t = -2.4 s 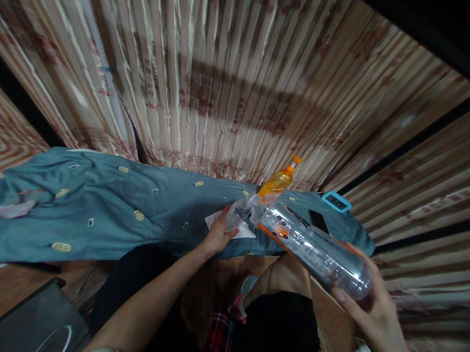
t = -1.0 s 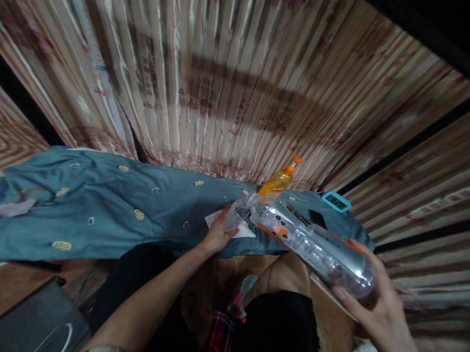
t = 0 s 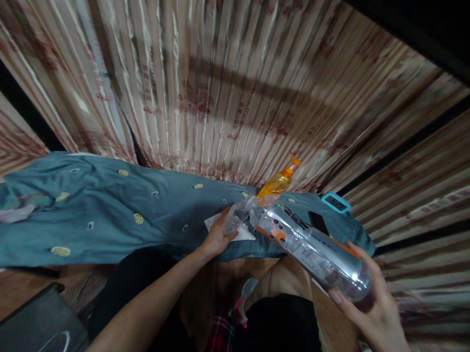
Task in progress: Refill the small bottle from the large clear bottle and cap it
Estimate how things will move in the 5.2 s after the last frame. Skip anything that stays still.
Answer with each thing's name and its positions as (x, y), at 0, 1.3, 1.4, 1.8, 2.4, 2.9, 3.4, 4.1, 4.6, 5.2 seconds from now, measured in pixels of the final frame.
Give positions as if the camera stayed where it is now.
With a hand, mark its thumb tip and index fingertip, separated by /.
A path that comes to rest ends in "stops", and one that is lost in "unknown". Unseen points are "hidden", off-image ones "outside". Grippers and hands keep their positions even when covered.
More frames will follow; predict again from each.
right hand: (329, 281)/(350, 246) (335, 282)/(345, 251) (334, 282)/(345, 251) (335, 282)/(346, 252) stops

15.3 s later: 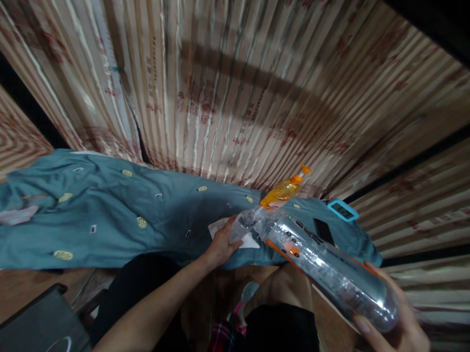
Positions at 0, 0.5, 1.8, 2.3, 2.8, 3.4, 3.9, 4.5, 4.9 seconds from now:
left hand: (241, 242)/(239, 217) (241, 242)/(239, 217) (241, 242)/(240, 217) (241, 242)/(240, 217) (241, 242)/(239, 217) (241, 242)/(240, 216) (241, 242)/(240, 216) (242, 244)/(235, 212) (245, 243)/(232, 208)

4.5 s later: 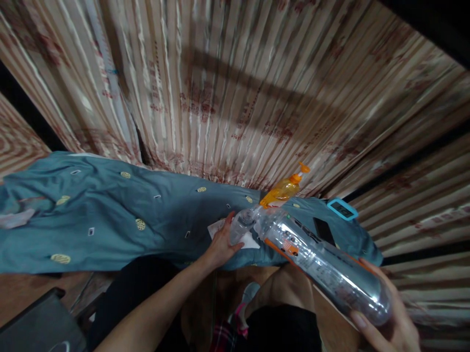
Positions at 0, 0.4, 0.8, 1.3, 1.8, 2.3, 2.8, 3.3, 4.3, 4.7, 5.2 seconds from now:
large clear bottle with orange label: (322, 266) (321, 263) (317, 257) (312, 253) (310, 249) (305, 242) (305, 234) (307, 233) (312, 220) (307, 217) (312, 223)
small clear bottle: (240, 227) (240, 225) (244, 217) (247, 214) (249, 215) (250, 215) (251, 215) (245, 219) stops
left hand: (242, 245)/(235, 212) (244, 244)/(231, 208) (249, 217)/(243, 191) (254, 214)/(257, 203) (257, 217)/(259, 206) (259, 219)/(260, 207) (259, 225)/(257, 203) (255, 235)/(236, 200) (248, 230)/(245, 211) stops
right hand: (349, 302)/(362, 265) (348, 298)/(360, 263) (343, 290)/(355, 256) (343, 283)/(345, 254) (369, 290)/(335, 258) (356, 277)/(314, 237) (318, 243)/(306, 230) (319, 242)/(309, 230) (329, 231)/(315, 224) (326, 225)/(311, 218) (323, 232)/(313, 225)

